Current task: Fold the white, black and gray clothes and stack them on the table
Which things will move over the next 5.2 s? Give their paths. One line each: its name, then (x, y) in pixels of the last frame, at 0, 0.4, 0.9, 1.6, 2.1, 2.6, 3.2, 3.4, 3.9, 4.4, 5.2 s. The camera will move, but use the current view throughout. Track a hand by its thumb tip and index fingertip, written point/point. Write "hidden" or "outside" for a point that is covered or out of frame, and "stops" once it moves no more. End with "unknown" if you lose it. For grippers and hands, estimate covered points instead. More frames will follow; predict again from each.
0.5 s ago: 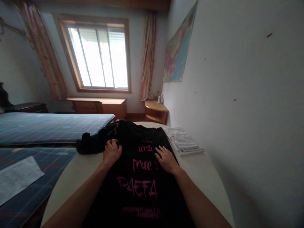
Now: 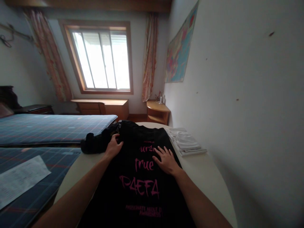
black T-shirt with pink lettering: (143, 171) (143, 170) (146, 169) (150, 170) (148, 173) (150, 175) (151, 173) (153, 173) (154, 175) (154, 173) (153, 165)
left hand: (122, 141)/(119, 135) (124, 140)/(129, 133) (142, 146)/(147, 140) (151, 148)/(152, 142) (132, 155)/(136, 153) (135, 155)/(138, 154) (134, 156)/(136, 153) (134, 156)/(136, 153) (133, 155)/(135, 152) (137, 156)/(138, 150) (131, 132)/(130, 132)

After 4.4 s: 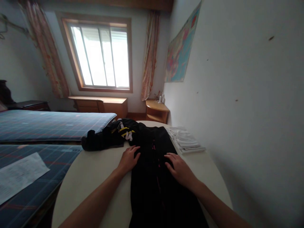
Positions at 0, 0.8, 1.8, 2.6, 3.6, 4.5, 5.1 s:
black T-shirt with pink lettering: (155, 170) (154, 162) (152, 158) (152, 165) (151, 169) (154, 168) (154, 169)
left hand: (139, 153)/(140, 147) (133, 130)/(131, 129) (142, 124)/(142, 124) (144, 151)/(145, 145) (133, 153)/(136, 152) (133, 154)/(137, 150) (150, 180)/(156, 184)
right hand: (167, 162)/(164, 156) (156, 146)/(157, 141) (154, 138)/(157, 134) (151, 147)/(151, 143) (149, 183)/(150, 174) outside (161, 172)/(156, 172)

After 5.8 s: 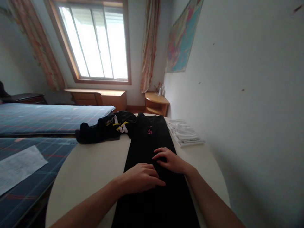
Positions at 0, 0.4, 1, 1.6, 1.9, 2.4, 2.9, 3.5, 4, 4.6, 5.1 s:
black T-shirt with pink lettering: (151, 161) (151, 161) (150, 161) (151, 160) (152, 160) (153, 159) (151, 156) (151, 155) (151, 156) (150, 155) (150, 153)
left hand: (157, 187)/(165, 185) (161, 207)/(169, 203) outside (155, 189)/(162, 168) (149, 180)/(157, 175) (154, 192)/(156, 190) (148, 164)/(151, 150) (147, 165)/(151, 150) (147, 169)/(153, 152) (140, 143)/(142, 137) (141, 123)/(143, 121)
right hand: (159, 163)/(153, 160) (158, 162)/(153, 159) (156, 163)/(153, 164) (156, 154)/(154, 146) (166, 152)/(165, 146) (176, 156)/(172, 153) (150, 134)/(150, 135) (146, 131)/(148, 131) (149, 131)/(151, 130) (147, 135)/(148, 132) (147, 135)/(148, 134)

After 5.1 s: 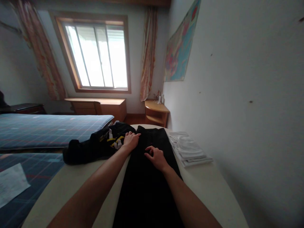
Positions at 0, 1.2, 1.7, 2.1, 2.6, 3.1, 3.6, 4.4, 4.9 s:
black T-shirt with pink lettering: (148, 175) (149, 177) (150, 177) (150, 181) (150, 187) (149, 197) (151, 201) (151, 199) (151, 187)
left hand: (138, 137)/(140, 135) (154, 145)/(155, 143) (150, 142)/(152, 140) (148, 162)/(148, 152) (148, 174)/(148, 162) (148, 198)/(151, 178) (138, 191)/(143, 178) (138, 189)/(142, 181) (138, 182)/(138, 168)
right hand: (145, 153)/(146, 151) (152, 154)/(155, 152) (151, 155)/(152, 153) (152, 158)/(150, 153) (149, 197)/(148, 177) (143, 226)/(146, 191) outside outside (154, 188)/(155, 182)

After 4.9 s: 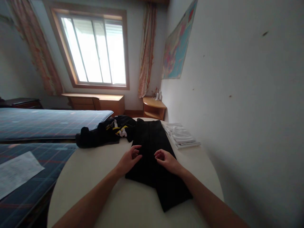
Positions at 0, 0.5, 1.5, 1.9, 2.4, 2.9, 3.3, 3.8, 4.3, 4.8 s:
black T-shirt with pink lettering: (152, 160) (153, 159) (151, 151) (151, 149) (151, 159) (150, 169) (151, 170) (151, 169) (152, 155) (152, 156)
left hand: (142, 155)/(142, 147) (140, 157)/(142, 151) (136, 152)/(135, 140) (142, 180)/(147, 170) (137, 201)/(142, 197) (139, 167)/(142, 158) (134, 168)/(130, 162) (132, 165)/(134, 159) (138, 122)/(139, 119) (138, 134)/(140, 125)
right hand: (155, 160)/(155, 156) (180, 212)/(165, 184) (167, 147)/(164, 143) (161, 176)/(156, 164) (168, 202)/(162, 199) (160, 168)/(159, 163) (166, 165)/(168, 165) (169, 167)/(171, 166) (169, 123)/(167, 122) (162, 135)/(159, 130)

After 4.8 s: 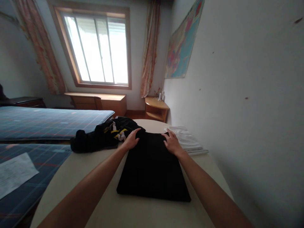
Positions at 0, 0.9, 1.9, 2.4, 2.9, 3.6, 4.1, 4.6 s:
black T-shirt with pink lettering: (153, 165) (151, 169) (148, 189) (149, 189) (149, 190) (148, 190) (149, 185) (149, 185)
left hand: (138, 139)/(141, 129) (137, 155)/(138, 155) (133, 160)/(136, 158) (135, 161)/(137, 153) (132, 164)/(142, 154) (135, 156)/(138, 148) (130, 149)/(129, 140) (132, 150)/(132, 140)
right hand: (165, 141)/(161, 135) (150, 213)/(147, 209) (160, 161)/(157, 158) (160, 164)/(156, 152) (164, 164)/(151, 156) (152, 159)/(150, 156) (154, 149)/(151, 141) (155, 151)/(154, 144)

